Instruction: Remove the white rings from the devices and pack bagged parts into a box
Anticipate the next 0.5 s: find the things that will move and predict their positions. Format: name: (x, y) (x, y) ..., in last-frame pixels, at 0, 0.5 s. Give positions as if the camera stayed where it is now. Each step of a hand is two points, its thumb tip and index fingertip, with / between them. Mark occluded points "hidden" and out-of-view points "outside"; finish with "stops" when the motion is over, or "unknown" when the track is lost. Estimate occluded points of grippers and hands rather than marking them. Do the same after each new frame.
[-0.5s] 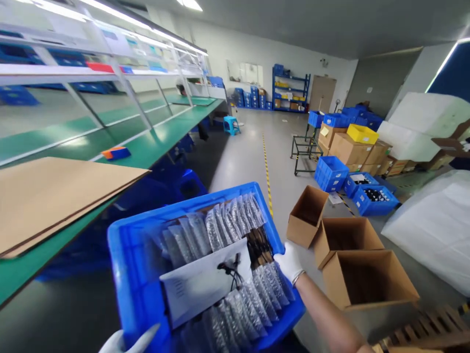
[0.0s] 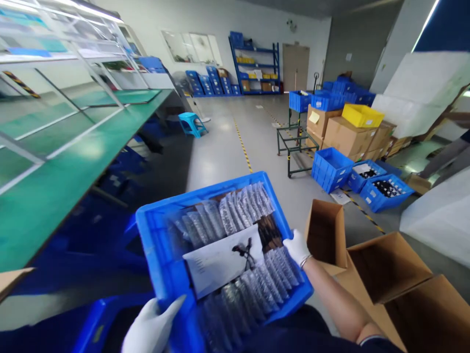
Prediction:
blue crate of bagged parts: (224, 260) (249, 148)
left hand: (182, 291)/(174, 302) (233, 146)/(227, 149)
right hand: (286, 242)/(285, 239) (277, 154)/(277, 154)

